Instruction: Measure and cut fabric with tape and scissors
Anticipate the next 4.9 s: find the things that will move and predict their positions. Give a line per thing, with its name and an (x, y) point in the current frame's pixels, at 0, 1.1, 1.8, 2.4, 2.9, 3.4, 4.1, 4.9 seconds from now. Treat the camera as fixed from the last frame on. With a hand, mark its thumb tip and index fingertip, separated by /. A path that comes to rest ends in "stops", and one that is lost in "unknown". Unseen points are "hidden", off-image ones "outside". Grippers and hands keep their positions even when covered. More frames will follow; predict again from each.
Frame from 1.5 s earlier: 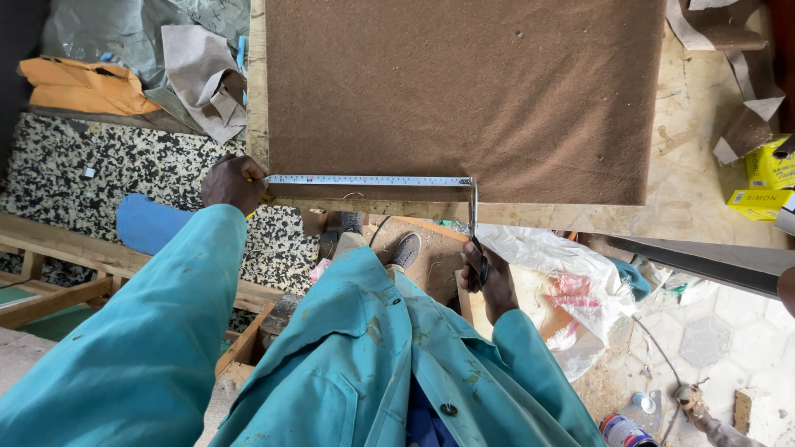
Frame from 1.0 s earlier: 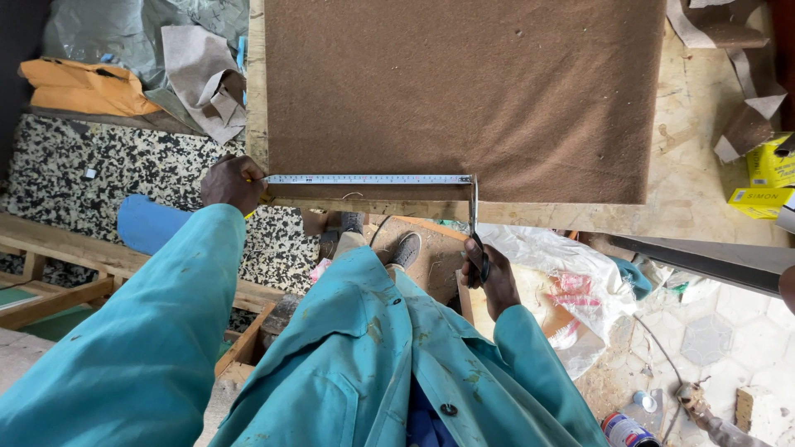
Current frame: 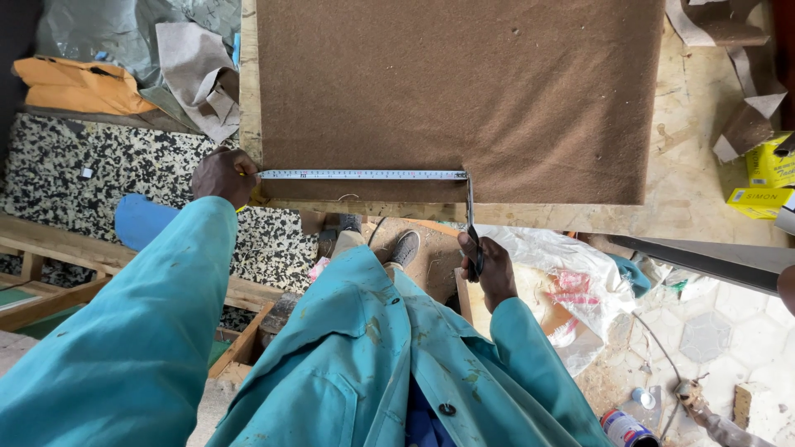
yellow tape measure: (354, 174) (354, 156) (359, 134) (363, 115) (362, 100) (364, 100) (353, 98) (354, 101)
black-handled scissors: (472, 230) (472, 216) (478, 195) (480, 194) (479, 194) (479, 195) (476, 196) (479, 167)
left hand: (257, 178)/(255, 173) (257, 166)/(256, 162) (255, 132)/(257, 129) (261, 117)/(261, 114) (258, 100)/(256, 96) stops
right hand: (457, 233)/(463, 256) (458, 223)/(465, 244) (469, 199)/(468, 223) (469, 199)/(472, 222) (470, 199)/(471, 221) (468, 205)/(472, 221) (460, 207)/(482, 230) (466, 173)/(480, 197)

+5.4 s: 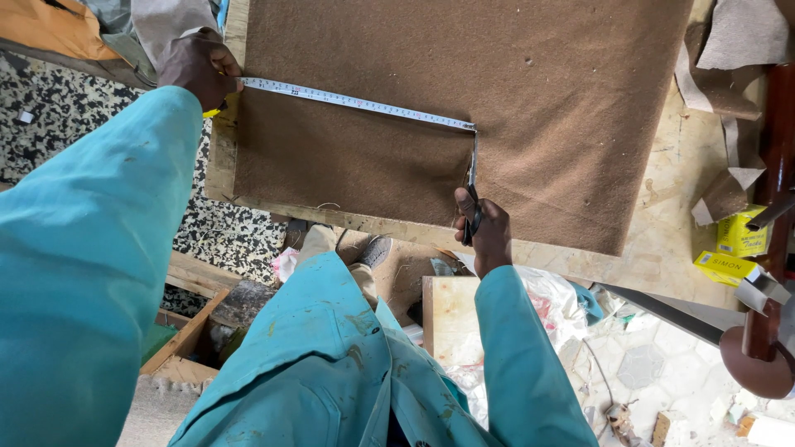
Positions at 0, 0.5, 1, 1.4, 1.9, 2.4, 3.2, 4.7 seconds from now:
yellow tape measure: (347, 101) (349, 98) (349, 98) (353, 71) (361, 41) (360, 42) (354, 38) (366, 29)
black-handled scissors: (472, 189) (475, 175) (477, 167) (474, 165) (469, 159) (470, 160) (476, 140) (485, 108)
left hand: (241, 83)/(238, 75) (242, 82)/(239, 69) (241, 80)/(237, 68) (239, 67)/(238, 58) (240, 9)/(248, 2) (244, 14)/(248, 4) (247, 9)/outside outside
right hand: (458, 191)/(468, 218) (461, 175)/(471, 201) (464, 167)/(472, 191) (459, 170)/(467, 193) (457, 168)/(458, 188) (457, 170)/(461, 193) (463, 145)/(466, 174) (473, 106)/(472, 132)

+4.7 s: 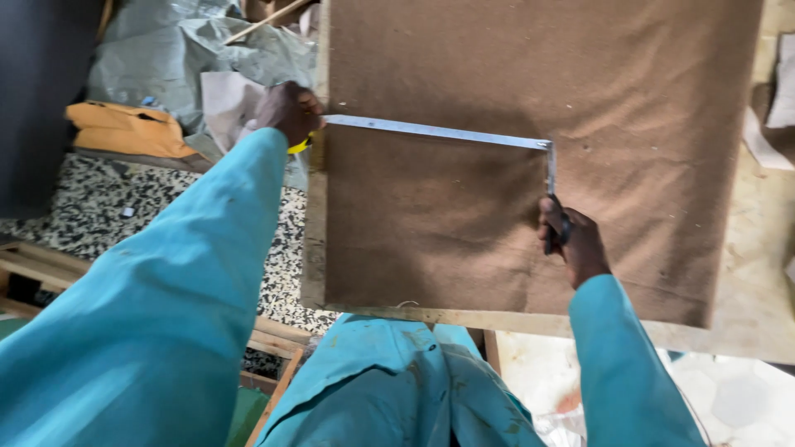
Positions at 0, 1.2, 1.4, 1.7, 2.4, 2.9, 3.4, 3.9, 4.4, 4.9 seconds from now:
yellow tape measure: (425, 129) (423, 94) (422, 95) (419, 95) (419, 97) (420, 92) (420, 95) (422, 94) (420, 96) (421, 86)
black-handled scissors: (551, 199) (549, 189) (549, 187) (551, 185) (553, 177) (558, 155) (560, 150) (562, 144) (560, 141) (561, 137)
left hand: (322, 122)/(320, 113) (318, 95)/(322, 90) (319, 93)/(322, 89) (321, 95)/(322, 90) (321, 98)/(321, 92) (323, 95)/(319, 89) (322, 98)/(317, 90) (322, 97)/(318, 92) (321, 98)/(317, 91) (324, 79)/(318, 71)
right hand: (540, 200)/(540, 220) (540, 195)/(539, 217) (541, 195)/(539, 216) (544, 189)/(543, 215) (543, 185)/(549, 209) (549, 160)/(547, 184) (551, 155)/(551, 177) (551, 146)/(552, 171) (547, 142)/(555, 167) (550, 145)/(554, 164)

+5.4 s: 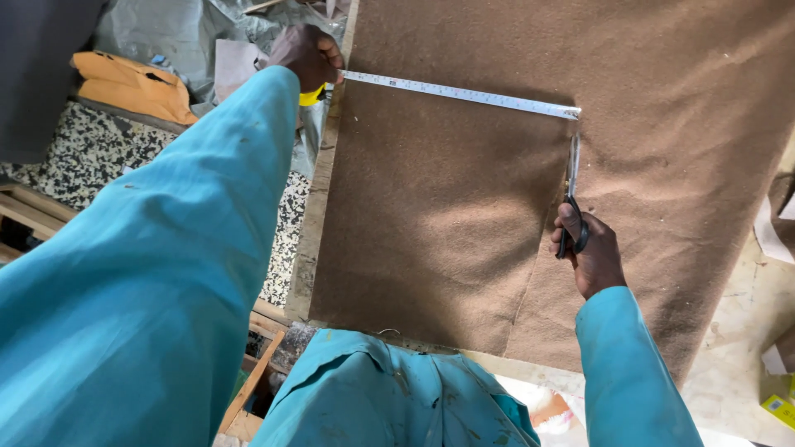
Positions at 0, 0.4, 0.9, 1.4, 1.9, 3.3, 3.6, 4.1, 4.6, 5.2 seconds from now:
yellow tape measure: (447, 91) (447, 91) (443, 87) (439, 87) (449, 71) (457, 44) (455, 42) (460, 33) (463, 28) (464, 17)
black-handled scissors: (570, 199) (569, 197) (574, 185) (577, 172) (582, 160) (598, 117) (595, 117) (600, 102) (602, 95) (606, 82)
left hand: (342, 79)/(338, 67) (341, 79)/(340, 67) (344, 73)/(340, 62) (338, 75)/(335, 66) (345, 62)/(341, 47) (347, 37)/(344, 26) (348, 34)/(344, 24) (350, 25)/(346, 12) (350, 19)/(348, 5) (351, 5)/outside
right hand: (562, 207)/(557, 224) (559, 208)/(554, 222) (564, 188)/(561, 209) (563, 176)/(570, 199) (571, 161)/(573, 185) (584, 114)/(583, 149) (580, 115)/(588, 149) (587, 101)/(589, 130) (589, 95)/(593, 126) (592, 81)/(597, 114)

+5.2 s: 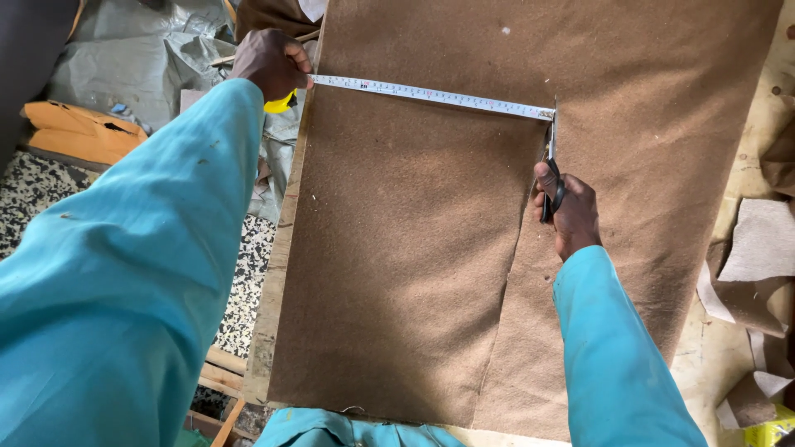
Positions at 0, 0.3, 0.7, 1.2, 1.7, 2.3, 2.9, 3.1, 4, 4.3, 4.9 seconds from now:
yellow tape measure: (420, 93) (420, 87) (423, 81) (424, 78) (423, 76) (425, 69) (427, 60) (429, 55) (430, 46) (430, 44) (431, 32)
black-handled scissors: (550, 164) (551, 159) (553, 152) (553, 145) (551, 143) (557, 127) (559, 117) (559, 116) (561, 105) (561, 102) (565, 90)
left hand: (310, 82)/(309, 73) (312, 77)/(310, 65) (312, 70)/(312, 59) (312, 67)/(312, 57) (312, 63)/(313, 57) (316, 57)/(316, 44) (318, 49)/(318, 36) (317, 45)/(319, 31) (318, 34)/(321, 24) (320, 32)/(323, 23) (321, 23)/(324, 14)
right hand: (537, 163)/(545, 191) (539, 159)/(539, 184) (538, 155)/(550, 182) (542, 147)/(540, 175) (538, 145)/(543, 172) (546, 127)/(546, 156) (546, 116)/(549, 144) (545, 118)/(551, 142) (546, 109)/(552, 129) (548, 101)/(548, 129) (552, 82)/(552, 109)

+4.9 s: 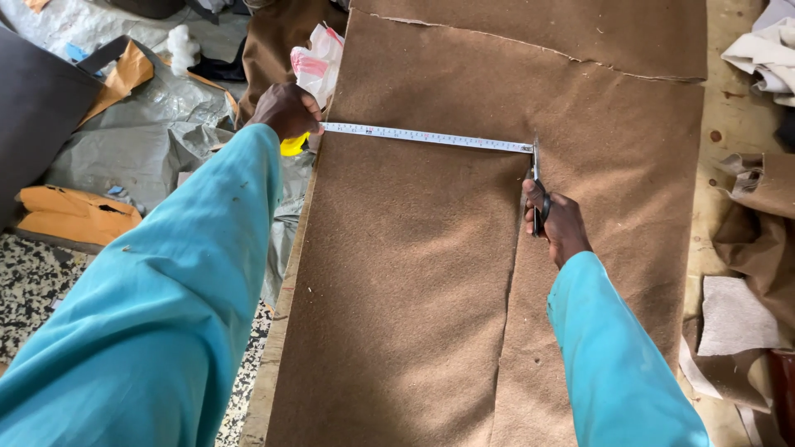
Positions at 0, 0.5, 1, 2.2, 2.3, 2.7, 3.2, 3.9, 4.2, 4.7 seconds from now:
yellow tape measure: (416, 135) (416, 122) (417, 114) (419, 98) (419, 98) (418, 96) (417, 92) (421, 83) stops
black-handled scissors: (537, 187) (537, 177) (539, 166) (540, 151) (542, 151) (542, 146) (543, 139) (541, 136) stops
left hand: (319, 130)/(321, 124) (322, 114)/(323, 105) (320, 105)/(326, 96) (326, 90)/(327, 78) (327, 88)/(328, 76) (324, 88)/(327, 80) (325, 87)/(325, 76) (328, 75)/(328, 65) stops
right hand: (525, 182)/(527, 202) (525, 172)/(531, 193) (525, 162)/(530, 182) (526, 149)/(531, 164) (527, 148)/(533, 164) (526, 146)/(537, 164) (527, 137)/(532, 158) (529, 131)/(534, 157) stops

